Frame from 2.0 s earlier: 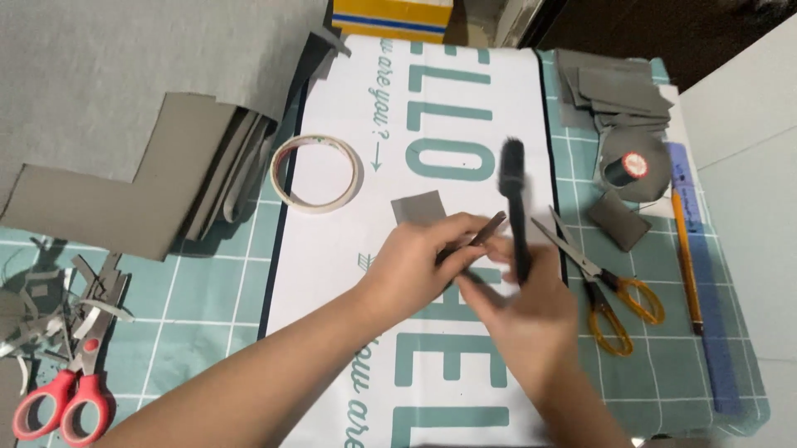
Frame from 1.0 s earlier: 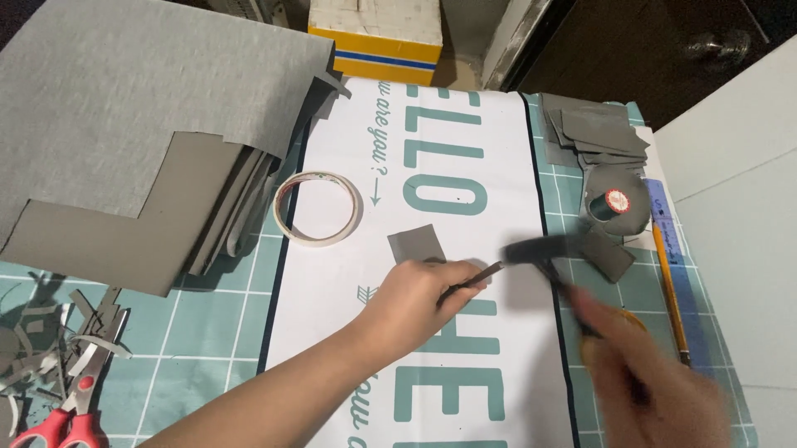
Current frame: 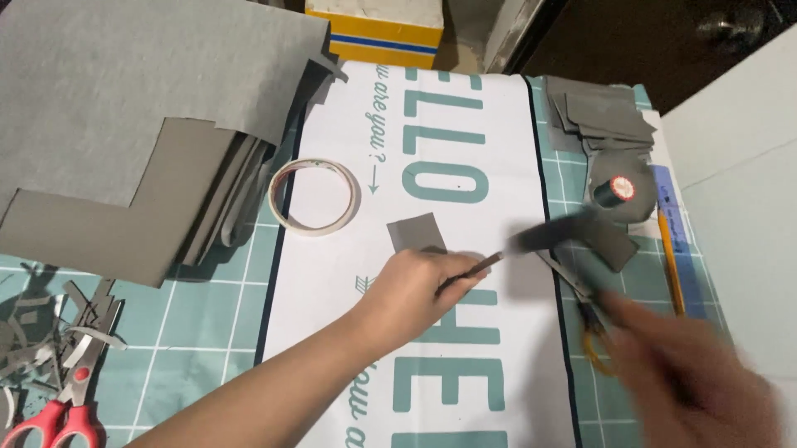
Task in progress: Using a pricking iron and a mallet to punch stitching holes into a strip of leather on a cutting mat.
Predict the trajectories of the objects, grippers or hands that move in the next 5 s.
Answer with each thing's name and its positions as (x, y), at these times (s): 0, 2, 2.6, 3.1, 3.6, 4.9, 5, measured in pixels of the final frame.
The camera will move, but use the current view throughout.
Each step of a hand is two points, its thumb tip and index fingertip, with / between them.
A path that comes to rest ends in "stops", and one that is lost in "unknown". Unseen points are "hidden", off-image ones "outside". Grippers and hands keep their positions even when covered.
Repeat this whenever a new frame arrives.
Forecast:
black mallet: (577, 268) (619, 280) (541, 282) (546, 275) (563, 278) (652, 275) (542, 286)
right hand: (628, 335)/(623, 302) (616, 329)/(618, 325) (593, 342)/(584, 312) (593, 332)/(584, 304) (617, 330)/(613, 329) (636, 323)/(626, 349) (587, 342)/(576, 311)

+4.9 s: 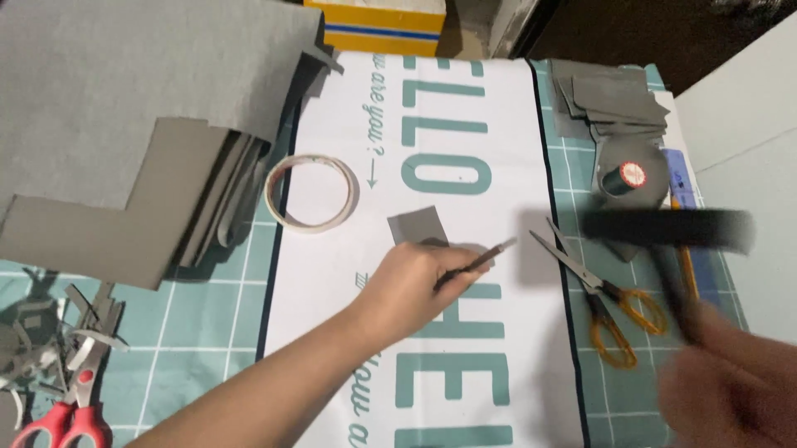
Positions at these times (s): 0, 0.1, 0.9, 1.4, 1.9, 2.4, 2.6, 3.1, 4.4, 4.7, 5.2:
black mallet: (670, 268) (552, 280) (609, 285) (594, 262) (549, 241) (583, 222) (574, 244) (740, 210) (716, 232) (617, 237) (582, 240)
right hand: (652, 318)/(642, 345) (601, 338)/(589, 306) (632, 333)/(640, 340) (634, 329)/(623, 292) (617, 231)/(593, 238) (601, 187)/(595, 224) (602, 209)/(608, 235) (622, 175)/(637, 207) (639, 197)/(623, 204) (591, 192)/(601, 228) (608, 189)/(617, 228)

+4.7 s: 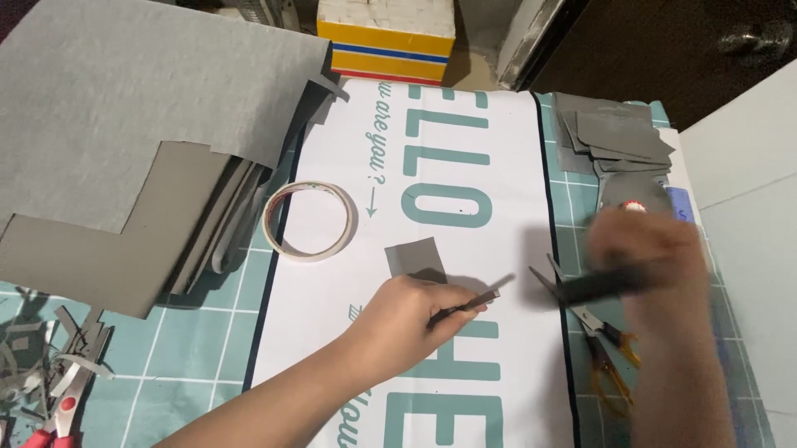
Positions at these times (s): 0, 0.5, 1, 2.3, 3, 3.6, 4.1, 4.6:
black mallet: (613, 281) (576, 283) (554, 283) (574, 308) (555, 313) (616, 299) (552, 310) (547, 318)
right hand: (587, 234)/(597, 271) (604, 232)/(613, 274) (608, 222)/(601, 263) (604, 367)/(590, 308) (609, 373)/(587, 319) (594, 371)/(570, 314) (624, 384)/(599, 340) (611, 388)/(592, 332)

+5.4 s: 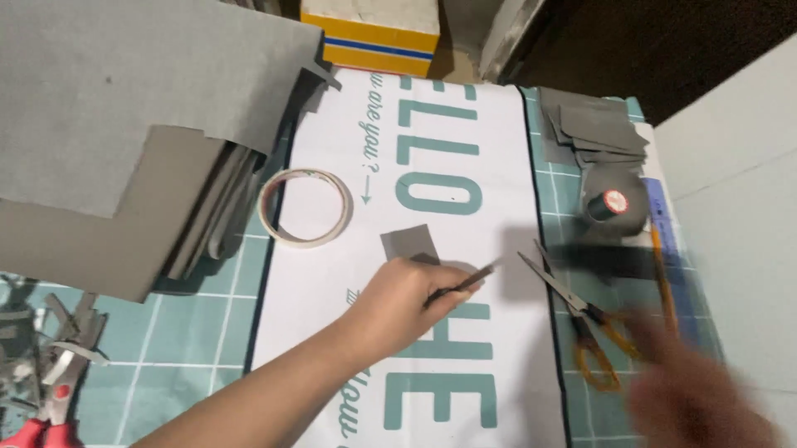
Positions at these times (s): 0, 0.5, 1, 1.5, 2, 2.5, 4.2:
black mallet: (616, 286) (678, 306) (683, 297) (541, 282) (539, 286) (542, 293) (598, 307)
right hand: (637, 350)/(617, 331) (614, 374)/(602, 307) (612, 369)/(610, 306) (591, 343)/(576, 317) (594, 350)/(584, 320) (604, 370)/(584, 318) (594, 362)/(573, 306)

